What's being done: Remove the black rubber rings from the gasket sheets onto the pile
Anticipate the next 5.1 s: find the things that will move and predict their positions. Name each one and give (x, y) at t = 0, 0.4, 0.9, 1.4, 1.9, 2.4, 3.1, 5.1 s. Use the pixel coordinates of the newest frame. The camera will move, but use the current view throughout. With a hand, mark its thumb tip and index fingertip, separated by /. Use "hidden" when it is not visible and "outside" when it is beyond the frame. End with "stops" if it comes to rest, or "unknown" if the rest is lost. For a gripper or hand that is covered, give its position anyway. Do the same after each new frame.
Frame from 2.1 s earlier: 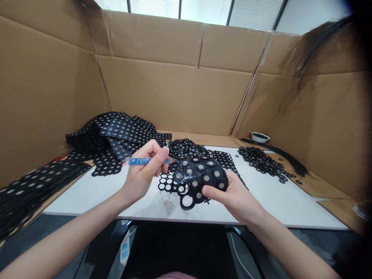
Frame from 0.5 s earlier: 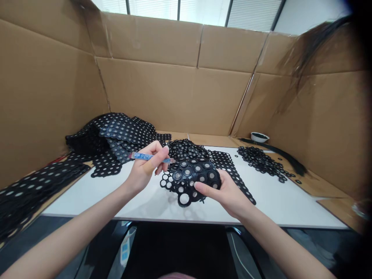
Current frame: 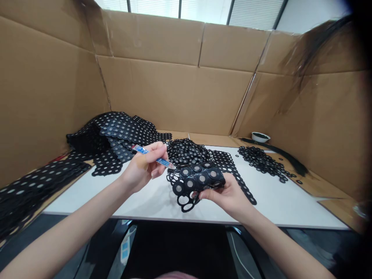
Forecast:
blue craft knife: (153, 157) (152, 155) (153, 155) (151, 155) (152, 153) (152, 155) (153, 156) (149, 220)
black rubber gasket sheet: (195, 181) (195, 181) (192, 182) (193, 183) (194, 182) (192, 184) (193, 188) (199, 183)
left hand: (168, 147)/(160, 160) (166, 146)/(160, 157) (167, 146)/(161, 157) (165, 145)/(158, 158) (168, 144)/(161, 156) (170, 146)/(162, 157) (167, 147)/(161, 158) (186, 195)/(178, 196)
right hand: (196, 195)/(196, 191) (195, 200)/(197, 195) (205, 193)/(200, 207) (203, 195)/(201, 202) (198, 213)/(199, 199) (198, 196)/(195, 196) (191, 196)/(193, 195) (193, 204)/(196, 196)

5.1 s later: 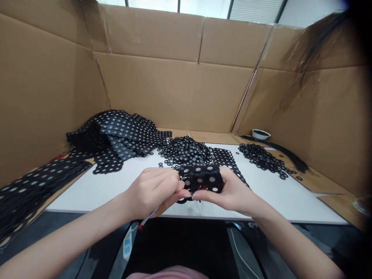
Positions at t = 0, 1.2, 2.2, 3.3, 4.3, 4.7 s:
blue craft knife: (150, 216) (156, 235) (184, 186) (190, 180) (169, 144) (173, 155)
black rubber gasket sheet: (199, 180) (207, 188) (209, 170) (210, 168) (217, 166) (219, 167)
left hand: (186, 192)/(179, 193) (193, 203)/(184, 206) (194, 174)/(200, 168) (200, 171)/(203, 169) (184, 137)/(185, 141) (177, 151)/(178, 153)
right hand: (193, 201)/(197, 193) (201, 191)/(195, 191) (205, 185)/(199, 167) (209, 177)/(206, 178) (218, 169)/(209, 167) (220, 170)/(210, 163)

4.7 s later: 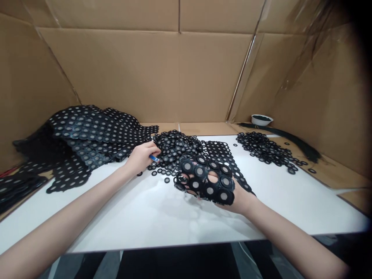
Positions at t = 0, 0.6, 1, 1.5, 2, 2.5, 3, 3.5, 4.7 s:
blue craft knife: (153, 158) (159, 173) (163, 179) (166, 185) (164, 195) (164, 198) (163, 196) (161, 186) (157, 189)
black rubber gasket sheet: (205, 180) (201, 185) (199, 187) (201, 182) (201, 182) (200, 184) (199, 184) (194, 185) (197, 184)
left hand: (157, 152)/(160, 155) (185, 179)/(175, 178) (188, 184)/(180, 164) (190, 187)/(188, 174) (188, 190)/(187, 176) (186, 188)/(184, 179) (184, 188)/(182, 180) (183, 184)/(175, 186) (183, 196)/(179, 185)
right hand: (207, 183)/(190, 177) (195, 210)/(185, 188) (199, 187)/(192, 188) (197, 187)/(193, 191) (198, 191)/(201, 196) (198, 193)/(210, 197) (197, 194)/(203, 195) (198, 184)/(202, 196) (202, 192)/(196, 195)

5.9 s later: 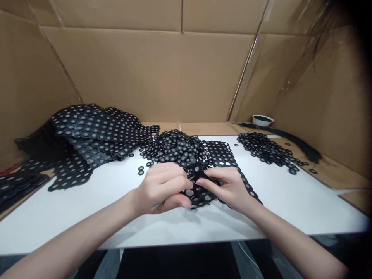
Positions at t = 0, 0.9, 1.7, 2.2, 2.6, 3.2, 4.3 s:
blue craft knife: (155, 208) (174, 211) (140, 161) (176, 182) (176, 185) hidden (166, 177)
black rubber gasket sheet: (199, 186) (199, 196) (193, 190) (195, 192) (195, 193) (193, 189) (189, 176)
black rubber ring: hidden hidden hidden hidden (198, 173) (186, 155) hidden
left hand: (191, 208)/(191, 191) (201, 192)/(189, 194) (157, 143)/(173, 160) (193, 177)/(197, 170) (194, 176)/(198, 177) (180, 147)/(181, 153) (194, 182)/(195, 164)
right hand: (198, 179)/(211, 190) (196, 184)/(207, 194) (195, 178)/(210, 186) (195, 179)/(198, 185) (197, 183)/(199, 189) (199, 177)/(208, 185) (199, 190)/(198, 188)

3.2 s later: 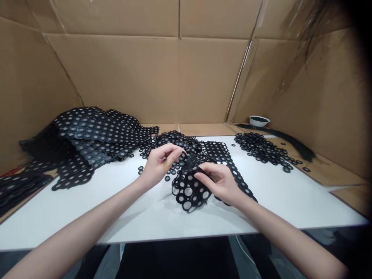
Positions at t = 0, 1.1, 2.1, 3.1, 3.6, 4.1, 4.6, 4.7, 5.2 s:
blue craft knife: hidden (165, 175) (168, 174) (175, 186) (151, 173) (152, 171) (148, 175) (148, 175) (150, 191)
black rubber gasket sheet: (191, 186) (186, 173) (184, 179) (186, 192) (183, 185) (182, 185) (185, 183) (185, 183) (188, 189)
left hand: (178, 147)/(179, 152) (191, 179)/(192, 163) (191, 180)/(192, 163) (188, 177)/(199, 173) (164, 174)/(184, 168) (145, 149)/(179, 181) (152, 162)/(173, 178) (152, 161)/(172, 178) (167, 190)/(181, 192)
right hand: (196, 175)/(204, 182) (196, 187)/(195, 185) (199, 176)/(202, 184) (196, 180)/(207, 190) (201, 179)/(197, 187) (204, 180)/(199, 190) (206, 179)/(207, 190) (206, 179)/(206, 189) (204, 175)/(205, 185)

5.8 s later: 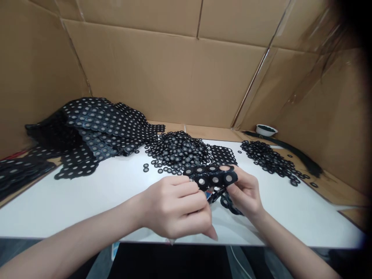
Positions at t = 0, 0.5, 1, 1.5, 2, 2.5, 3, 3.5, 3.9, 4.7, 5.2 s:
blue craft knife: (201, 201) (199, 195) (178, 224) (192, 222) (173, 205) (175, 191) (176, 189) (174, 223) (184, 223) (187, 219) (163, 165)
black rubber gasket sheet: (212, 181) (212, 185) (210, 194) (212, 203) (211, 199) (205, 201) (207, 201) (214, 204) (213, 208) (212, 209) (210, 198)
left hand: (218, 236)/(202, 211) (212, 217)/(198, 206) (212, 207)/(197, 205) (212, 197)/(198, 203) (201, 192)/(196, 198) (190, 184)/(191, 198) (188, 181)/(188, 198) (212, 213)/(194, 205) (213, 204)/(194, 205) (211, 198)/(196, 201) (176, 156)/(173, 175)
right hand: (226, 183)/(221, 187) (221, 179)/(220, 187) (214, 182)/(219, 191) (210, 185)/(221, 197) (214, 177)/(222, 189) (213, 177)/(223, 190) (214, 175)/(224, 189) (211, 179)/(225, 191) (208, 180)/(221, 192) (207, 185)/(216, 195) (215, 173)/(225, 186)

